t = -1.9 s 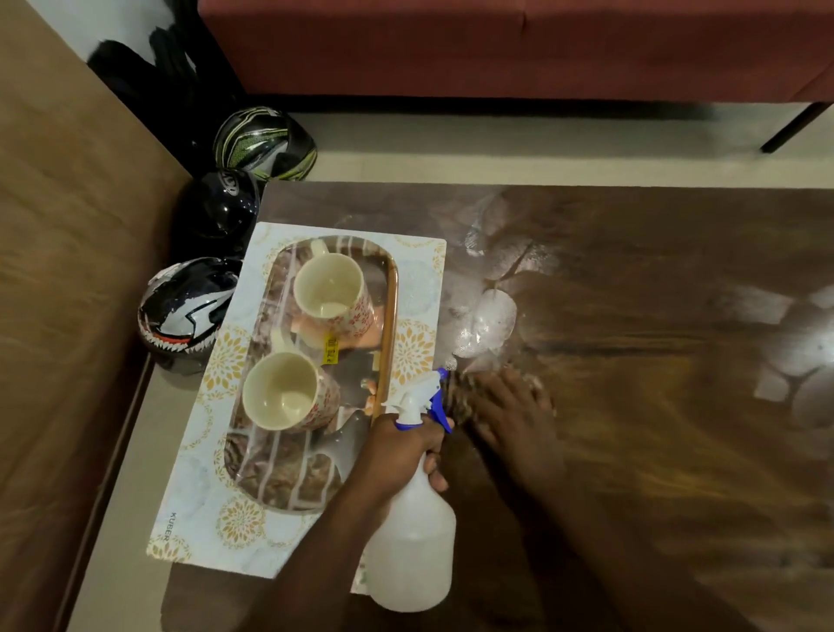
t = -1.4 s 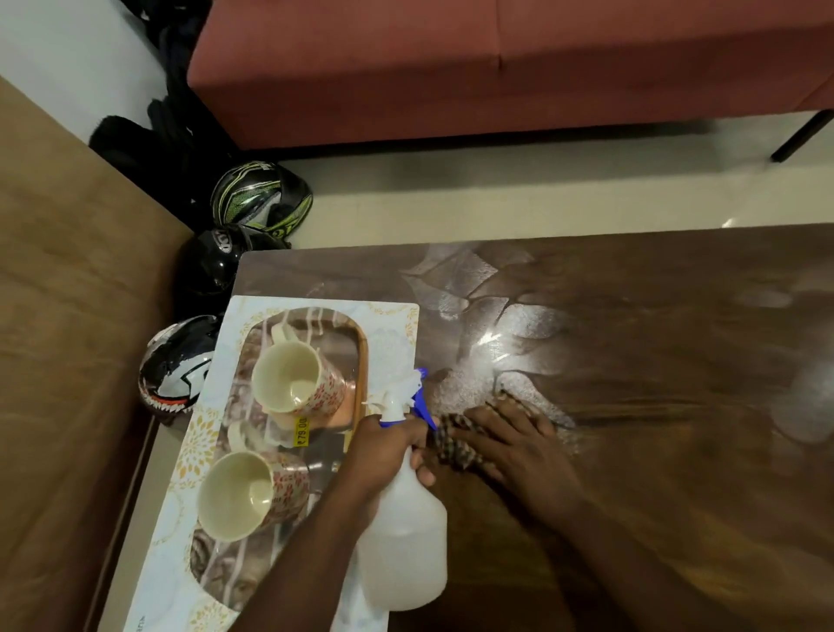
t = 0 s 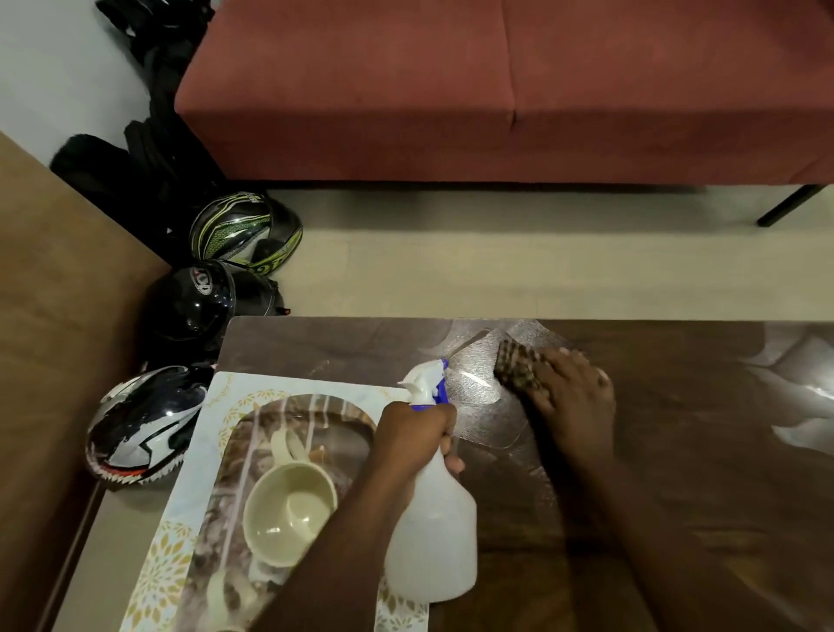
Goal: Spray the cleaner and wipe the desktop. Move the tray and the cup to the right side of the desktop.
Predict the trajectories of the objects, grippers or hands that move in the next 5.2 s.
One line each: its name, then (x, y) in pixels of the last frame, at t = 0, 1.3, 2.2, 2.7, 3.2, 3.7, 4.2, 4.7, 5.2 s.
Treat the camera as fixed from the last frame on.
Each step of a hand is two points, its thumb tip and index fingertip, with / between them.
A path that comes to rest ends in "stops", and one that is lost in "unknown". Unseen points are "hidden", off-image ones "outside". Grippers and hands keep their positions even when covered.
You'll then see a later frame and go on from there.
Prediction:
white spray bottle with blue trigger: (431, 506) (467, 563) (636, 579) outside outside outside outside stops
checkered cloth: (537, 370) (588, 460) outside outside outside outside outside stops
left hand: (448, 432)/(453, 438) (525, 506)/(531, 509) outside/(816, 617) outside outside outside outside outside/(722, 570) (248, 625)/(214, 560)
right hand: (516, 372)/(521, 356) (606, 500)/(598, 462) outside outside outside outside outside outside outside/(291, 586)

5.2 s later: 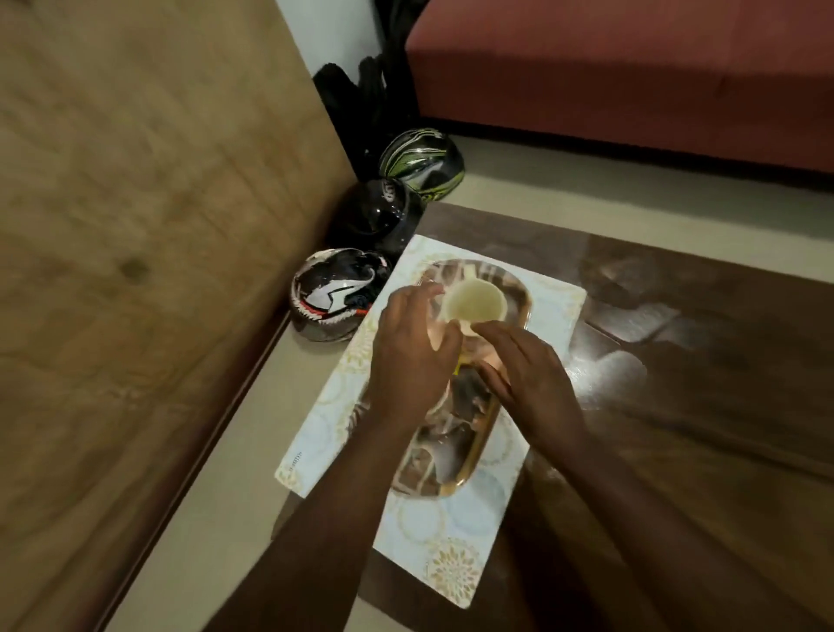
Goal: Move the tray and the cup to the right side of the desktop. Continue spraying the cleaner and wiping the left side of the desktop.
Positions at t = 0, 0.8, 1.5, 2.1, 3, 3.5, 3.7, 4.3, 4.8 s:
white placemat with gold pattern: (440, 404) (437, 400) (524, 439) (764, 523) outside stops
shiny metal tray: (446, 378) (437, 380) (527, 413) (783, 494) outside stops
cream mug with red flowers: (473, 309) (466, 295) (574, 327) outside outside outside stops
cream mug with red flowers: (434, 394) (427, 391) (529, 432) outside outside stops
left hand: (454, 324)/(436, 294) (374, 326)/(356, 320) (450, 355)/(452, 348) (660, 418)/(662, 415) (830, 440)/(796, 403) outside unknown
right hand: (477, 355)/(474, 325) (425, 316)/(431, 291) (535, 346)/(540, 337) (827, 418)/(815, 409) outside outside outside outside unknown

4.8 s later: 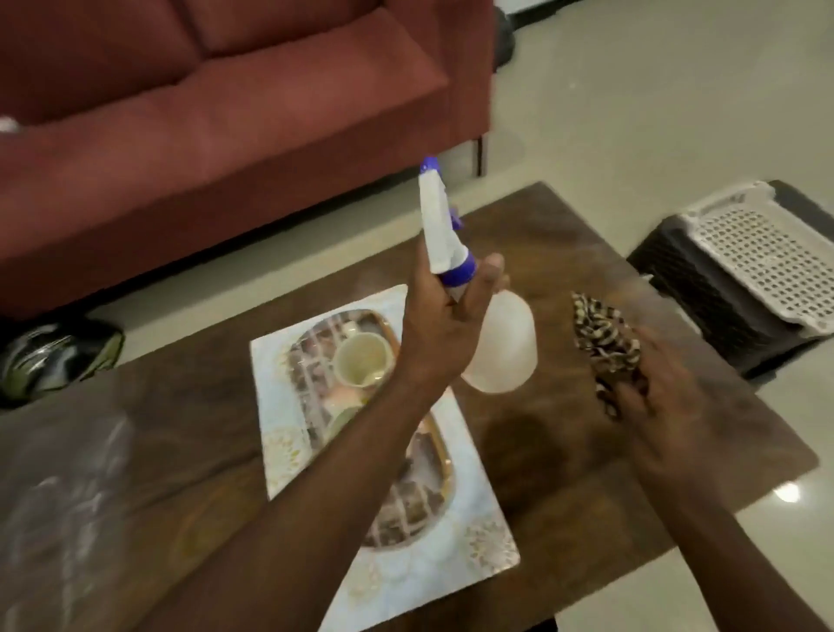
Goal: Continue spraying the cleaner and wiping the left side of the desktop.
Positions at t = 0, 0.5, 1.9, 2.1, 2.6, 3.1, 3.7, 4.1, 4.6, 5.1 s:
white spray bottle with blue trigger: (480, 309) outside (1, 605) outside (3, 561) outside outside outside outside outside
checkered cloth: (610, 349) (172, 469) (210, 460) (193, 426) (166, 399) (130, 415) (174, 452) (200, 488) (187, 533) (98, 604)
left hand: (463, 270)/(444, 260) outside outside outside outside outside outside outside outside outside
right hand: (596, 373)/(590, 327) (34, 542)/(43, 514) (94, 508)/(97, 476) (65, 467)/(86, 435) (20, 458)/(59, 424) (10, 461)/(25, 431) (46, 507)/(65, 471) (75, 558)/(93, 513) outside/(66, 600) outside

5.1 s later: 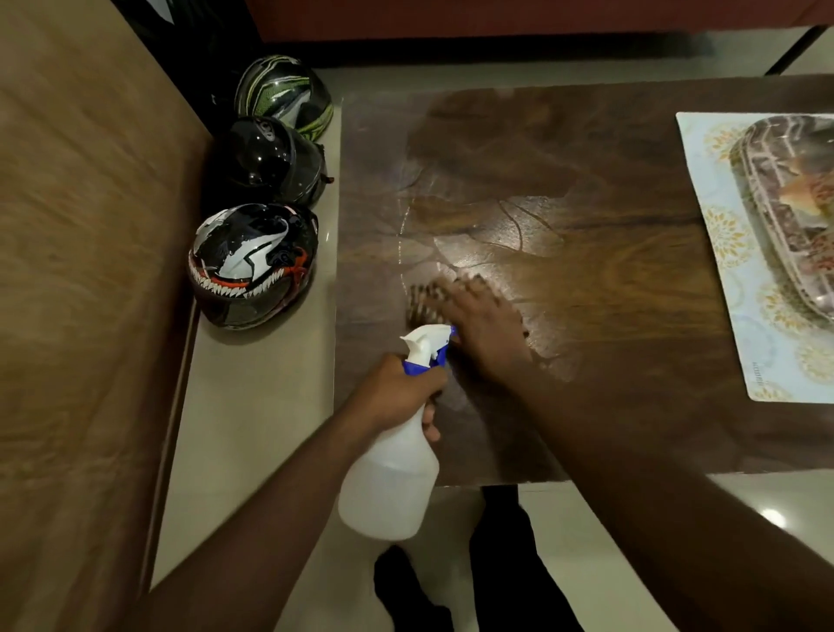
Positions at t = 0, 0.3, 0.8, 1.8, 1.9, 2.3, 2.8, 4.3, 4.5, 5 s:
white spray bottle with blue trigger: (397, 450) (394, 449) (371, 463) (288, 419) (285, 401) (307, 316) (284, 263) (274, 186) (282, 187) (295, 189)
checkered cloth: (443, 305) (524, 273) (500, 384) (423, 362) (399, 332) (405, 272) (368, 251) (399, 90) (371, 117) (402, 136)
left hand: (440, 381)/(439, 391) (433, 378)/(433, 388) (410, 396)/(418, 401) (330, 347)/(334, 368) (326, 326)/(329, 348) (352, 257)/(351, 274) (329, 213)/(335, 228) (318, 146)/(322, 160) (324, 144)/(327, 162) (334, 145)/(341, 160)
right hand: (445, 323)/(438, 292) (501, 301)/(504, 266) (495, 407)/(490, 367) (424, 383)/(416, 344) (382, 357)/(375, 318) (375, 297)/(369, 266) (354, 270)/(348, 236) (371, 97)/(390, 90) (371, 126)/(380, 112) (392, 149)/(395, 126)

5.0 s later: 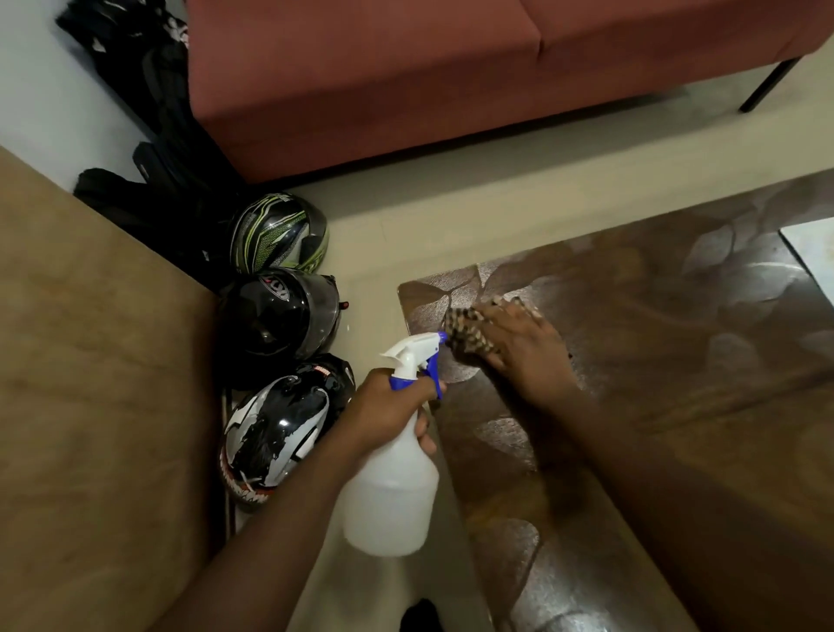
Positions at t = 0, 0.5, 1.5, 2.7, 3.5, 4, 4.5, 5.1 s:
white spray bottle with blue trigger: (396, 463) (418, 509) outside outside (497, 463) (505, 428) (503, 478) outside
checkered cloth: (485, 328) (528, 369) outside (637, 610) (641, 286) (618, 243) (597, 396) outside
left hand: (431, 392)/(437, 398) (462, 449)/(466, 448) outside (660, 630)/(621, 598) (532, 387)/(533, 386) (538, 359)/(533, 360) (535, 422)/(527, 412) outside
right hand: (477, 347)/(473, 317) (502, 422)/(498, 378) outside outside/(610, 596) (632, 292)/(634, 267) (616, 254)/(628, 233) (597, 425)/(585, 382) outside

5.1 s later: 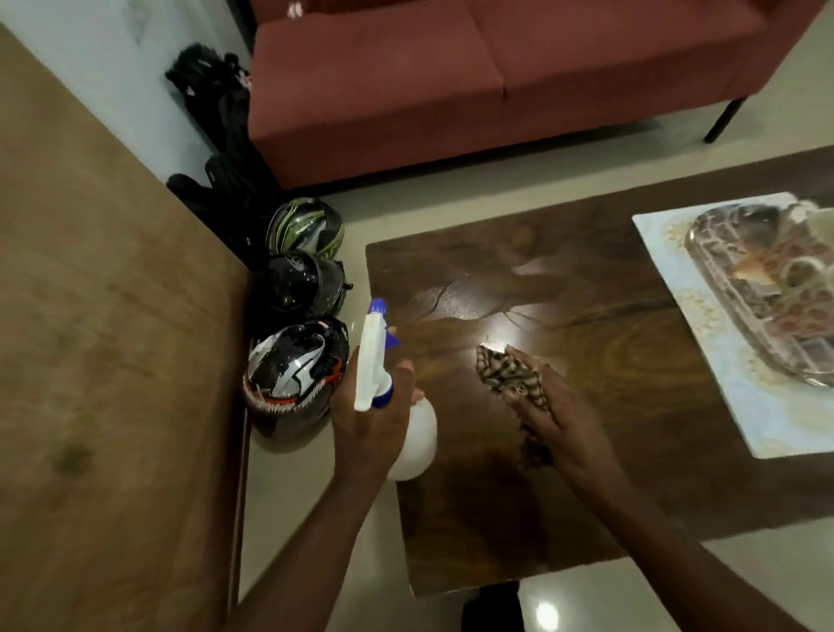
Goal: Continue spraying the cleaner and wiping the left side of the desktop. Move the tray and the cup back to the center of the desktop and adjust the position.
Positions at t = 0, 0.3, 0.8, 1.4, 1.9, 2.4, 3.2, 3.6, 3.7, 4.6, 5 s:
white spray bottle with blue trigger: (396, 414) (427, 353) outside outside outside outside outside stops
checkered cloth: (516, 386) (719, 362) outside outside outside outside outside stops
white placemat with gold pattern: (756, 319) (756, 319) (756, 319) (756, 319) (756, 319) (756, 319) (756, 319) (756, 319) (756, 319) (765, 323) (777, 320)
shiny metal tray: (771, 287) (771, 287) (771, 287) (771, 287) (771, 287) (771, 287) (771, 287) (771, 287) (771, 287) (719, 327) (725, 329)
cream mug with red flowers: (814, 235) (814, 235) (814, 235) (814, 235) (814, 235) (814, 235) (814, 235) (814, 235) (814, 235) (791, 253) (797, 251)
cream mug with red flowers: (818, 297) (818, 297) (818, 297) (818, 297) (818, 297) (818, 297) (818, 297) (818, 297) (818, 297) (803, 315) (814, 311)
left hand: (410, 354)/(402, 366) (509, 207)/(439, 219) unknown
right hand: (510, 391)/(507, 344) (755, 387)/(732, 243) outside outside outside outside outside outside outside outside outside

